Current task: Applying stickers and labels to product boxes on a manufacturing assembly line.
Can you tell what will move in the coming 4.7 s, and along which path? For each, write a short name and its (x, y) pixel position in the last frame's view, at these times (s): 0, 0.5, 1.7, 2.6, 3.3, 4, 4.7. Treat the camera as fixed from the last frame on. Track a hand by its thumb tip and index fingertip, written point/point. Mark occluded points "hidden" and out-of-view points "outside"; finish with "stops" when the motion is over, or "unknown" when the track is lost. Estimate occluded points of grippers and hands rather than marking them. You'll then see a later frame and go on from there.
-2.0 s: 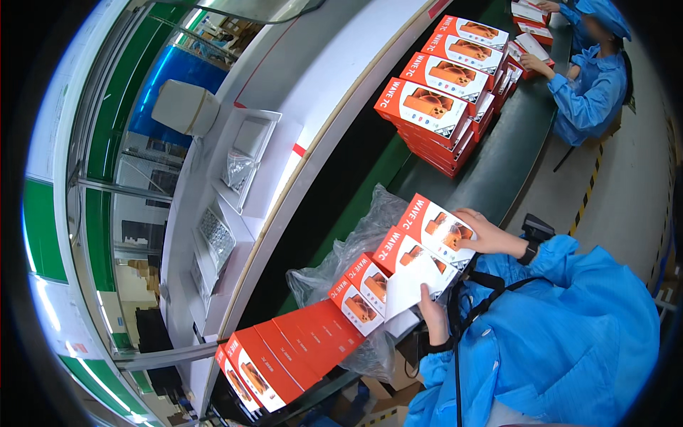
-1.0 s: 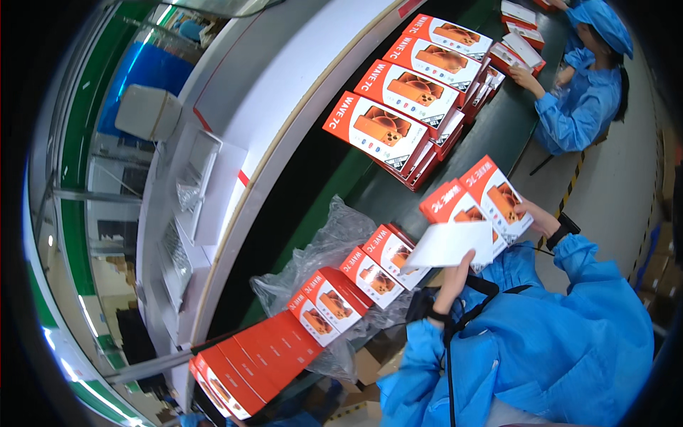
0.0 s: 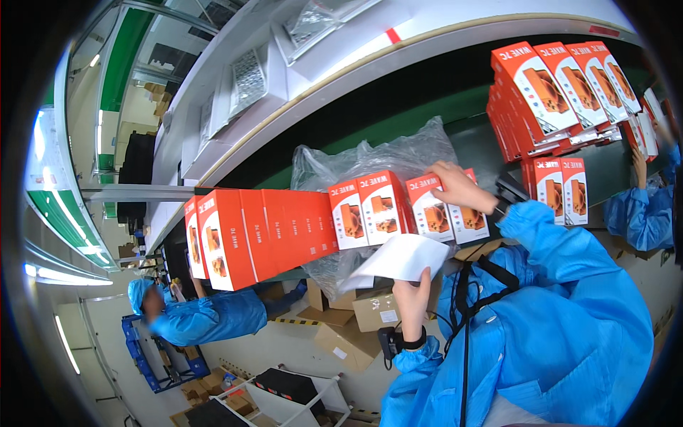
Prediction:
white sticker backing sheet: (397, 259) (388, 260) (402, 181) (392, 150) (399, 149) stops
sheet of black triangular stickers: (248, 80) (248, 80) (248, 80) (248, 80) (243, 86) (337, 172) (452, 252)
left hand: (424, 268)/(412, 263) (411, 279)/(401, 273) (390, 166)/(388, 159) (384, 161)/(382, 160) (250, 113)/(247, 107) (394, 262)/(401, 249) (438, 256)/(435, 251)
right hand: (434, 190)/(429, 173) (408, 265)/(386, 248) (409, 152)/(414, 153) (394, 175)/(393, 170) (445, 188)/(443, 189) (450, 237)/(427, 229) (460, 259)/(453, 254)

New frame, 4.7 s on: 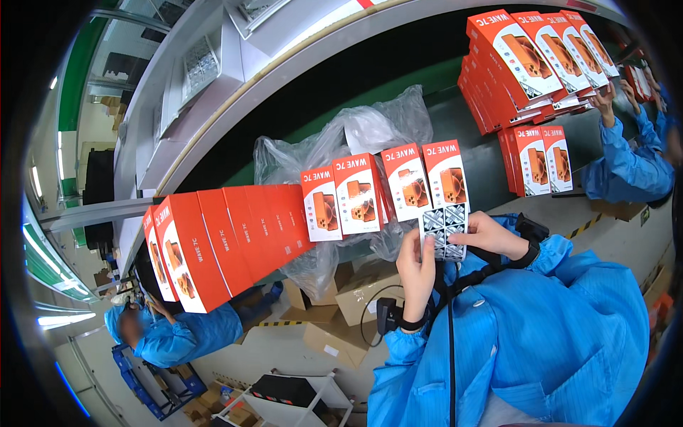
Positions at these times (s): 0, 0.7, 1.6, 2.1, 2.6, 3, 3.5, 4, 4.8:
sheet of black triangular stickers: (444, 232) (419, 252) (350, 263) (353, 260) (361, 260) (357, 266) (356, 273) (343, 275) (344, 273)
left hand: (429, 238)/(424, 232) (405, 256)/(403, 249) (341, 270)/(337, 268) (343, 269)/(338, 265) (349, 269)/(340, 264) (343, 271)/(335, 267) (341, 272)/(335, 269) (320, 279)/(316, 276) (316, 277)/(313, 274)
right hand: (452, 238)/(443, 233) (413, 247)/(410, 237) (357, 234)/(359, 234) (359, 226)/(364, 224) (355, 240)/(359, 228) (343, 260)/(338, 255) (342, 265)/(344, 260) (325, 245)/(328, 243) (322, 233)/(324, 225)

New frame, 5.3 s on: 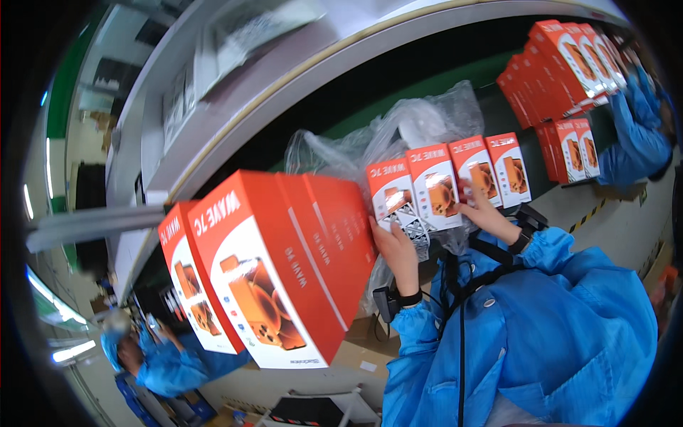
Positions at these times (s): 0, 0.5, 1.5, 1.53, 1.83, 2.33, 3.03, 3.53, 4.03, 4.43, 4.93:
sheet of black triangular stickers: (409, 230) (420, 234) (574, 176) (576, 176) (559, 195) (523, 234) (526, 230) (499, 234) (499, 230) (499, 231) (510, 224)
pair of orange-and-white phone boxes: (415, 192) (434, 192) (592, 156) stops
left hand: (394, 225)/(381, 221) (410, 226)/(400, 213) (572, 171)/(565, 167) (573, 171)/(565, 169) (561, 200)/(550, 188) (531, 237)/(515, 232) (529, 230)/(521, 232) (504, 241)/(497, 242) (504, 236)/(498, 239) (503, 237)/(495, 238) (509, 240)/(502, 236)
right hand: (458, 206)/(458, 183) (471, 209)/(474, 176) (594, 177)/(594, 165) (591, 182)/(586, 169) (568, 195)/(567, 194) (545, 231)/(541, 220) (531, 224)/(531, 220) (507, 201)/(506, 200) (506, 200)/(506, 201) (504, 198)/(509, 193) (517, 213)/(520, 203)

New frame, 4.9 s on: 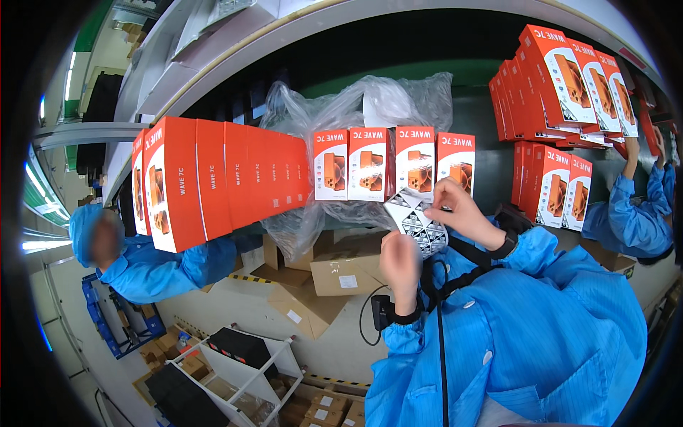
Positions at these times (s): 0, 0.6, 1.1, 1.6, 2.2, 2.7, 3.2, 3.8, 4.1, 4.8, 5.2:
sheet of black triangular stickers: (417, 222) (400, 241) (356, 231) (361, 226) (362, 228) (355, 239) (328, 228) (329, 222) (329, 222) (328, 233) (326, 235)
left hand: (409, 238)/(405, 230) (393, 238)/(393, 231) (361, 239)/(357, 241) (367, 238)/(363, 236) (369, 239)/(362, 234) (359, 242)/(353, 241) (334, 238)/(331, 239) (336, 235)/(332, 233) stops
right hand: (429, 213)/(437, 205) (404, 235)/(404, 228) (410, 203)/(413, 200) (409, 197)/(412, 196) (385, 233)/(382, 223) (369, 239)/(371, 233) (365, 201)/(367, 199) (364, 194)/(368, 193) (363, 193)/(368, 186) (333, 234)/(330, 224) (333, 232)/(335, 224)

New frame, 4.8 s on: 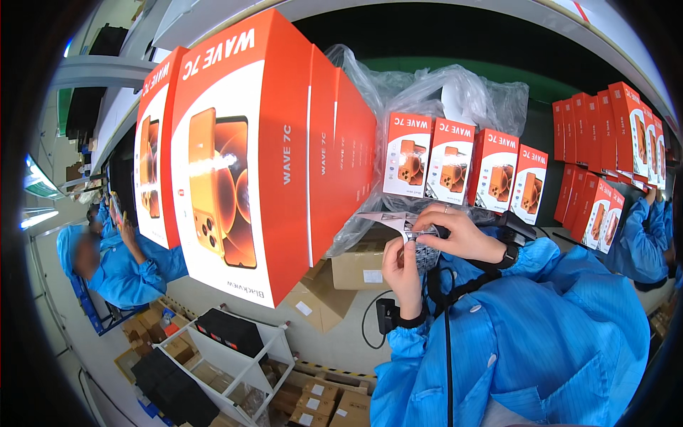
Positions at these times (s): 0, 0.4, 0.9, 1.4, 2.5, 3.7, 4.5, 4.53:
sheet of black triangular stickers: (411, 237) (406, 238) (375, 266) hidden (415, 192) (549, 249) (527, 104) (532, 95)
pair of orange-and-white phone boxes: (429, 157) (429, 157) (429, 157) (429, 157) (430, 149) (598, 240) (623, 232) (623, 235)
left hand: (410, 242)/(410, 238) (412, 240)/(410, 236) (366, 259)/(362, 258) (371, 260)/(369, 260) (391, 170)/(385, 164) (554, 248)/(547, 234) (542, 121)/(544, 123) (546, 121)/(547, 124)
right hand: (423, 241)/(420, 228) (420, 237)/(420, 227) (403, 196)/(404, 196) (399, 188)/(400, 188) (448, 190)/(455, 167) (610, 282)/(616, 250) (608, 238)/(627, 220) (608, 238)/(626, 221)

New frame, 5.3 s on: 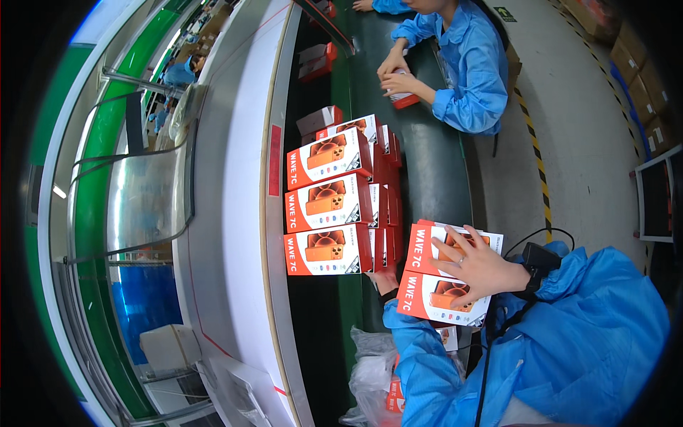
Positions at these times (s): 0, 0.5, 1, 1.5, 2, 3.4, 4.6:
sheet of black triangular stickers: (337, 288) (326, 260) (344, 292) (389, 295) hidden (435, 394) (443, 390)
pair of orange-and-white phone boxes: (450, 273) (450, 280) (447, 285) (443, 284) (379, 303) (342, 307) (342, 307)
left hand: (368, 251)/(378, 238) (364, 240)/(373, 228) (361, 296)/(359, 279) (435, 295)/(447, 281) (386, 314)/(392, 298) (445, 389)/(440, 392) (447, 390)/(448, 390)
right hand: (453, 304)/(436, 262) (452, 306)/(436, 265) (461, 247)/(446, 224) (457, 243)/(450, 255) (405, 243)/(402, 251) (444, 382)/(438, 380) (448, 380)/(443, 379)

